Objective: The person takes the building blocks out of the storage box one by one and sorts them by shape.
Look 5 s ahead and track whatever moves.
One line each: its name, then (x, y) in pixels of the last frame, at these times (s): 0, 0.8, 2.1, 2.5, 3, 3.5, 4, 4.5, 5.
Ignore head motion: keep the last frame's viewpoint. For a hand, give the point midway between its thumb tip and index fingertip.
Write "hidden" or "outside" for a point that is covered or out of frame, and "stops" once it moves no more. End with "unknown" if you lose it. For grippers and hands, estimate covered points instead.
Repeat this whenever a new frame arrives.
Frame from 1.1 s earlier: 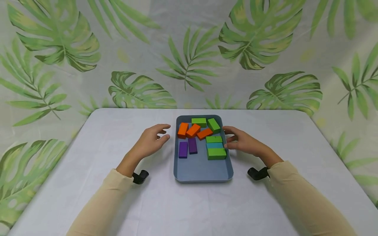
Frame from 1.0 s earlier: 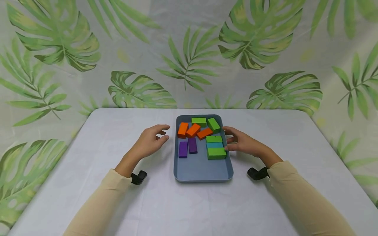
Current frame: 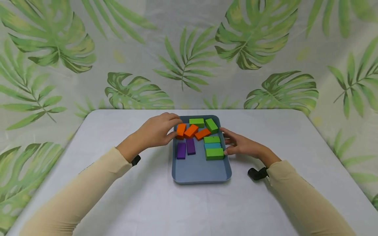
orange rectangular block: (191, 131) (192, 132) (191, 130) (176, 120) (162, 124) (135, 127) (126, 131) (122, 130) (122, 130)
left hand: (182, 129) (195, 132) (195, 130) (181, 121) (165, 124) (140, 127) (130, 131) stops

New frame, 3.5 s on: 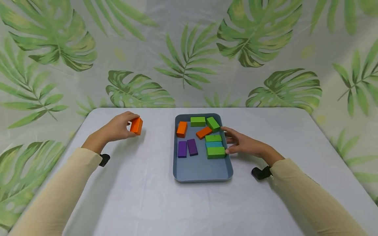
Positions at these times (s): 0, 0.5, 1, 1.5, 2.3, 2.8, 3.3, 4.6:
orange rectangular block: (136, 126) (127, 130) (124, 129) stops
left hand: (141, 125) (131, 129) (127, 129) (128, 129) (126, 129) (128, 124) (146, 115) (188, 127)

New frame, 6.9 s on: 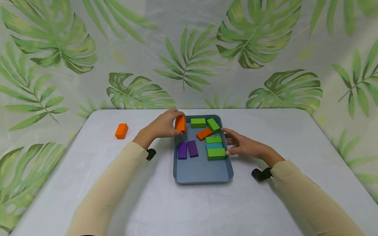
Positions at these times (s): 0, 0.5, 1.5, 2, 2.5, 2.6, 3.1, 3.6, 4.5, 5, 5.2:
orange rectangular block: (181, 124) (167, 128) (125, 122) (130, 127) (131, 128) (131, 129) (129, 129) stops
left hand: (187, 125) (173, 128) (130, 122) (135, 126) (137, 128) (136, 129) (135, 129) (133, 130) (132, 130) (139, 123) (157, 125)

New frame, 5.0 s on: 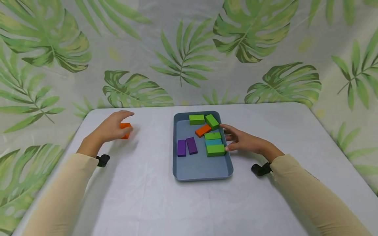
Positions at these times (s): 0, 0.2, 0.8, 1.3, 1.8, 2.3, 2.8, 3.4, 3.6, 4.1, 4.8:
green rectangular block: (212, 121) (212, 121) (212, 121) (212, 121) (212, 121) (212, 121) (213, 122) (212, 124) (212, 124) (211, 120) (196, 124)
left hand: (137, 121) (155, 123) (182, 126) (201, 121) (211, 122) (214, 119) (216, 120) (216, 123) (215, 123) (214, 118) (199, 123)

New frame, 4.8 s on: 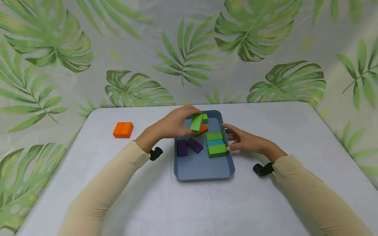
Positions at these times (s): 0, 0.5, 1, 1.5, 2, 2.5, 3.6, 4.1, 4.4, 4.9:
green rectangular block: (197, 123) (182, 127) (163, 128) (145, 120) (132, 117) (137, 118) (138, 126) (136, 128) stops
left hand: (201, 123) (187, 127) (167, 128) (148, 120) (136, 117) (141, 118) (141, 126) (140, 126) (140, 128) (138, 129)

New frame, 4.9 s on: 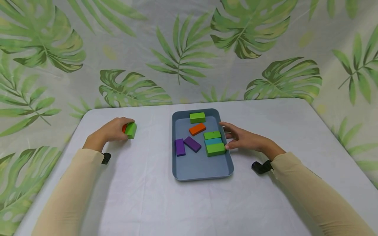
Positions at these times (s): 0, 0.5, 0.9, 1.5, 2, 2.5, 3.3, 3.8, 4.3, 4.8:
green rectangular block: (216, 149) (216, 149) (216, 149) (216, 149) (216, 149) (216, 149) (216, 149) (217, 149) (216, 154) (215, 157)
left hand: (134, 129) (134, 129) (134, 129) (153, 120) (187, 135) (196, 141) (218, 141) (220, 145) (219, 149) (218, 155)

